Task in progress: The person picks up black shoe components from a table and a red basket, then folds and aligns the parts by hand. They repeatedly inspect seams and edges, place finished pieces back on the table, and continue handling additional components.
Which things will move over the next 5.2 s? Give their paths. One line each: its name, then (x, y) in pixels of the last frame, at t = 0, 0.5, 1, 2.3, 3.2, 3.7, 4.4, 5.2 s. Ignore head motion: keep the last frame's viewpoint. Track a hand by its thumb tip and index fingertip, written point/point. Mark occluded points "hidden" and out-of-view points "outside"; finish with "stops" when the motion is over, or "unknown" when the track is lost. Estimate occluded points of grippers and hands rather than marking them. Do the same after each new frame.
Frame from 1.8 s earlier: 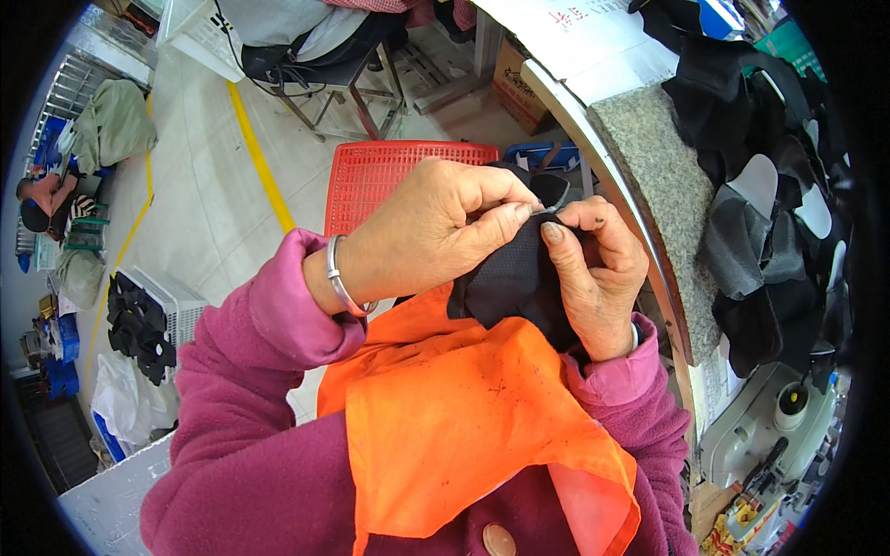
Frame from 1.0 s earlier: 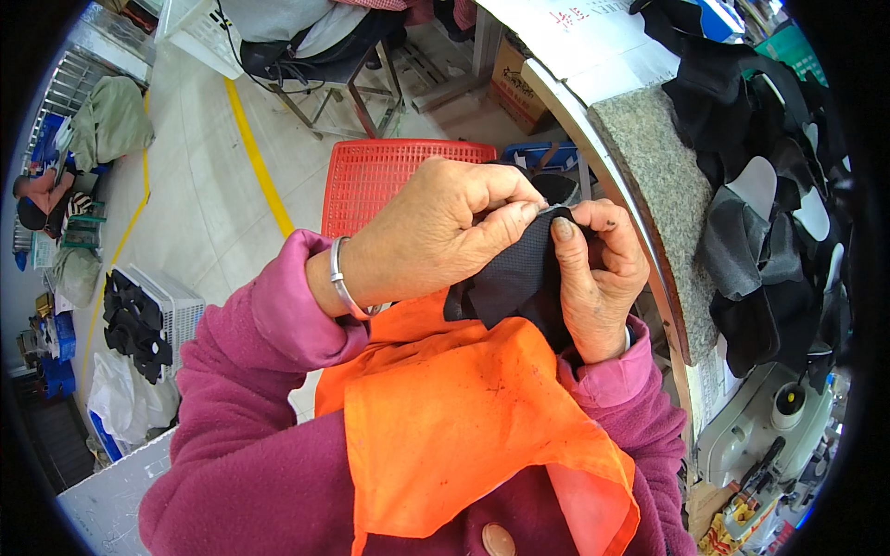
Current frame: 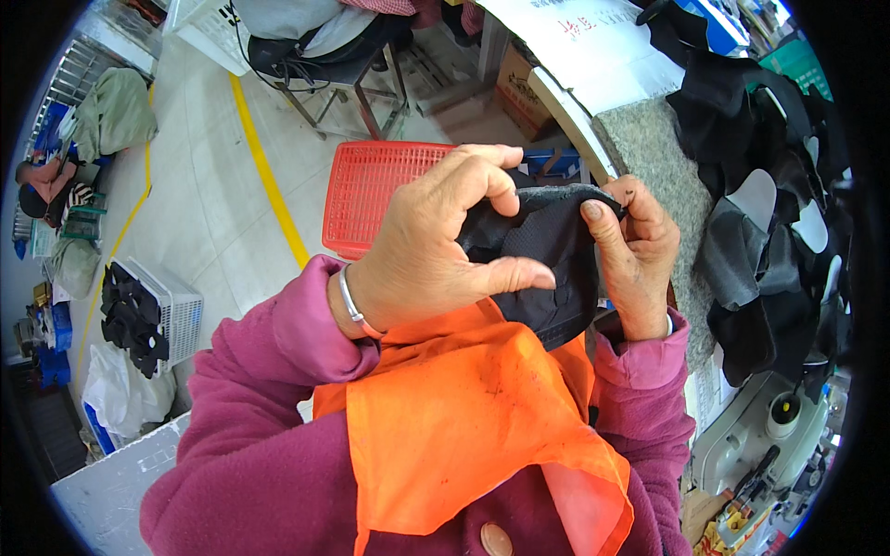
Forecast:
black shoe upper with orange-yellow label: (545, 257) (531, 270) (521, 267) (501, 286) (479, 273) (496, 283) (495, 281) (497, 290)
left hand: (532, 264)/(504, 207) (514, 205)/(489, 205) (506, 203)/(491, 146) (542, 198)/(524, 193) (493, 199)/(494, 202) (504, 203)/(507, 208) (508, 219)/(522, 216) (514, 230)/(522, 229)

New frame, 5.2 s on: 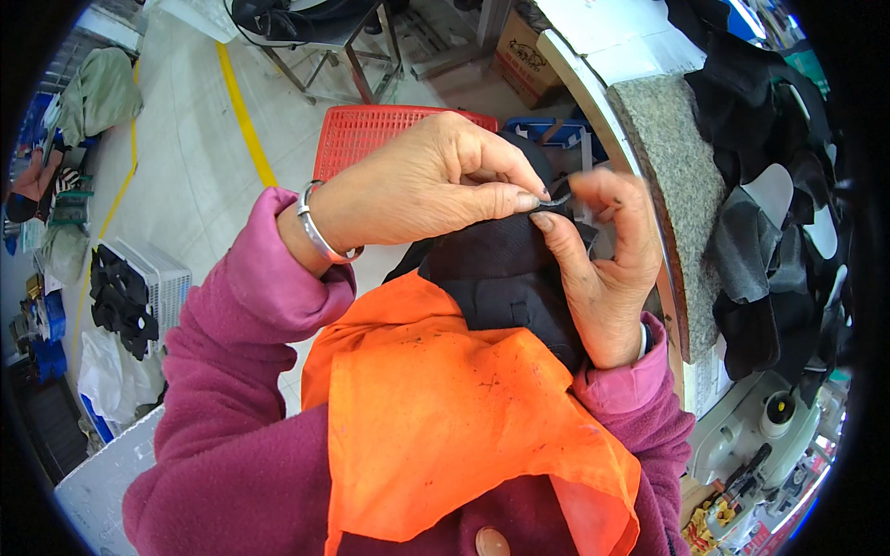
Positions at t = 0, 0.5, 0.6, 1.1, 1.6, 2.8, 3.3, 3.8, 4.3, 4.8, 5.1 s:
black shoe upper with orange-yellow label: (503, 274) (508, 266) (508, 264) (509, 260) (508, 246) (589, 187) (648, 181) (660, 180) (649, 170) (652, 195) (656, 190)
left hand: (527, 207)/(534, 206) (490, 242)/(473, 170) (490, 239)/(465, 177) (488, 208)/(468, 209) (484, 177)/(460, 182) (595, 106)/(581, 105) (683, 159)/(690, 152) (673, 174)/(685, 160) (674, 172)/(688, 161) (672, 190)/(695, 170) (675, 188)/(703, 176)
right hand: (552, 211)/(573, 196) (560, 203)/(567, 205) (562, 200)/(568, 202) (562, 203)/(567, 205) (549, 176)/(553, 183) (634, 132)/(634, 141) (678, 158)/(686, 156) (664, 219)/(697, 198) (659, 214)/(673, 185) (658, 250)/(662, 230) (662, 253)/(664, 234)

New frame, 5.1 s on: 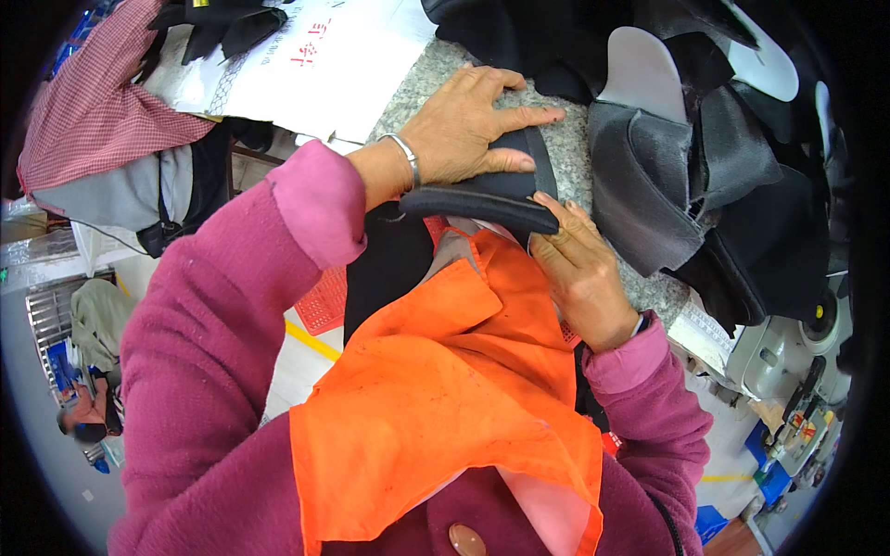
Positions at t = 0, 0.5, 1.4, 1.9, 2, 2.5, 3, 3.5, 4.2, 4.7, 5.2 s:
black shoe upper with orange-yellow label: (498, 192) (482, 154) (459, 153) (460, 150) (459, 147) (469, 153) (472, 135) (483, 179) (460, 116) (458, 129) (422, 121)
left hand: (528, 163)/(554, 116) (381, 78)/(425, 85) (413, 190)/(411, 182) (403, 188)/(402, 180) (402, 185)/(402, 177) (397, 189)/(392, 184) (342, 63)/(367, 51) (468, 132)/(484, 84) (459, 122)/(485, 76) (442, 133)/(475, 81) (396, 137)/(430, 97)
right hand: (547, 253)/(533, 237) (548, 232)/(548, 226) (431, 82)/(470, 86) (435, 82)/(465, 78) (430, 81)/(459, 71) (406, 139)/(435, 109) (423, 54)/(426, 62) (514, 211)/(502, 77) (485, 193)/(502, 159) (495, 200)/(506, 180) (494, 216)/(481, 178)

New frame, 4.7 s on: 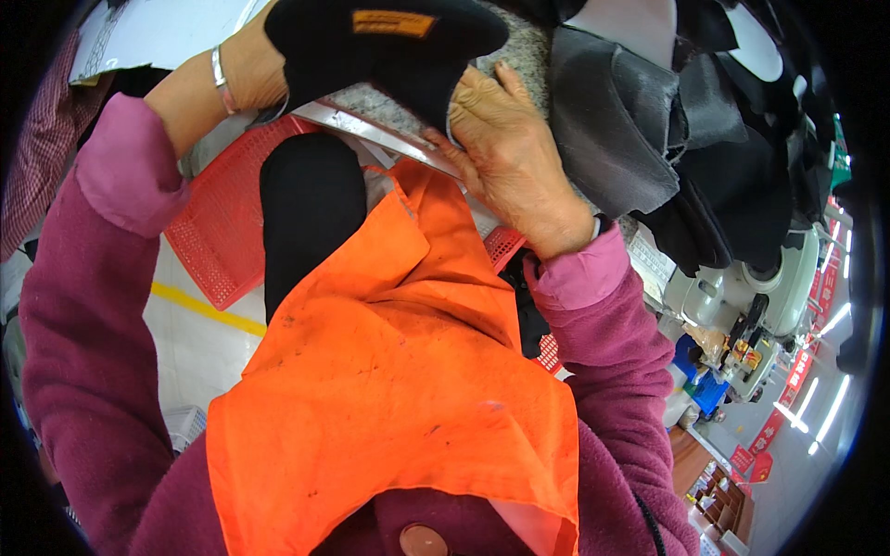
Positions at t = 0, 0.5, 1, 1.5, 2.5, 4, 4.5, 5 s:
black shoe upper with orange-yellow label: (387, 49) (341, 39) (590, 340) hidden hidden hidden hidden hidden
black shoe upper with yellow label and gray lining: (734, 202) (734, 202) (734, 202) (714, 214) (692, 302) (696, 333) (706, 343) (680, 365)
gray-lined shoe upper with white tab: (629, 104) (629, 104) (629, 104) (629, 104) outside hidden hidden hidden
left hand: (364, 55)/outside (303, 64)/(352, 14) (438, 172)/(470, 120) (593, 199)/(638, 194) unknown
right hand: (431, 132)/(447, 108) (428, 150)/(414, 106) (593, 380)/(606, 372) (667, 222)/(684, 214) (686, 327)/(689, 312) (675, 342)/(680, 332) (693, 354)/(695, 337) (598, 360)/(614, 379)

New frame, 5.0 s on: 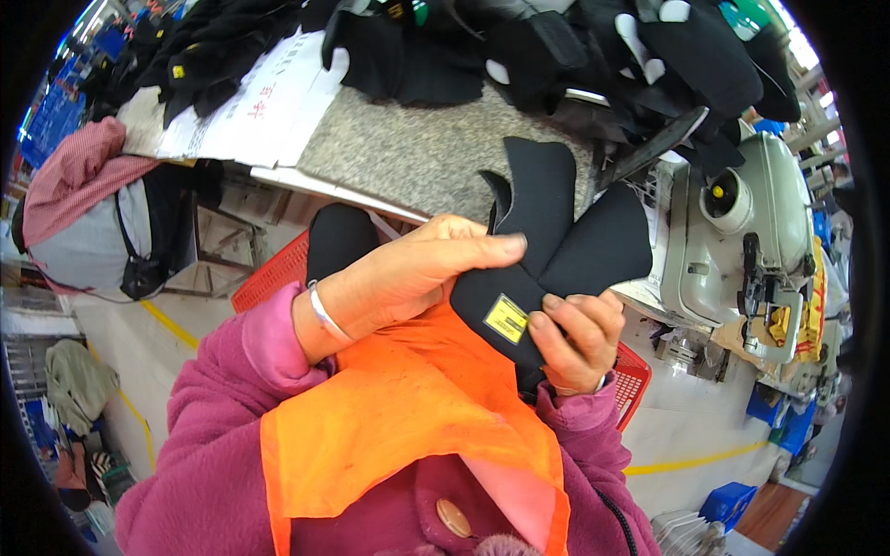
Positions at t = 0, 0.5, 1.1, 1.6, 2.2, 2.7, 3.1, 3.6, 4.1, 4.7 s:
black shoe upper with yellow label and gray lining: (545, 257) (515, 238) (461, 287) (446, 313) (435, 297) (408, 296) (400, 300) (402, 299) (381, 296) (371, 288)
left hand: (508, 244)/(525, 269) (459, 237)/(478, 263) (417, 283)/(428, 250) (404, 285)/(399, 278) (410, 294)/(399, 288) (365, 276)/(410, 229) (402, 264)/(413, 264) (404, 263)/(415, 265) (386, 279)/(409, 263) (378, 245)/(375, 262)
right hand: (533, 325)/(531, 322) (498, 322)/(496, 281) (535, 316)/(529, 290) (523, 316)/(507, 298) (451, 300)/(457, 272) (453, 294)/(461, 273) (448, 291)/(449, 266) (451, 280)/(449, 272) (445, 279)/(452, 271) (429, 276)/(426, 262)

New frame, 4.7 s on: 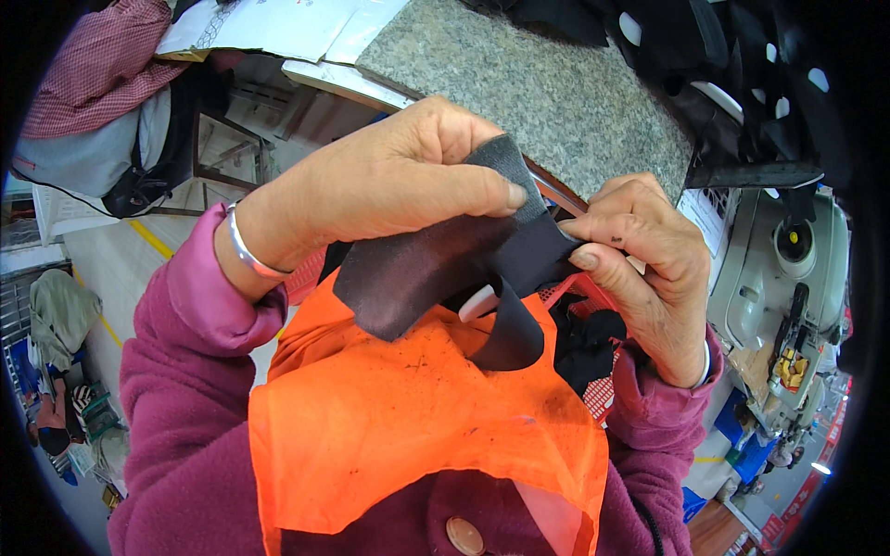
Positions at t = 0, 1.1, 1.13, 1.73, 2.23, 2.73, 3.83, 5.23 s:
black shoe upper with yellow label and gray lining: (476, 253) (508, 233) (508, 231) (519, 233) (515, 235) (505, 233) (573, 181) (524, 247)
left hand: (518, 199)/(503, 222) (503, 175)/(515, 194) (502, 174)/(514, 192) (507, 206)/(534, 206) (511, 222)/(536, 200) (517, 197)/(505, 209) (487, 252)/(505, 238) (480, 266)/(495, 254)
right hand: (570, 256)/(572, 237) (572, 274)/(596, 264) (572, 274)/(594, 267) (541, 271)/(555, 268) (539, 269)/(552, 263) (539, 302)/(553, 253) (648, 227)/(729, 169) (583, 249)/(588, 216)

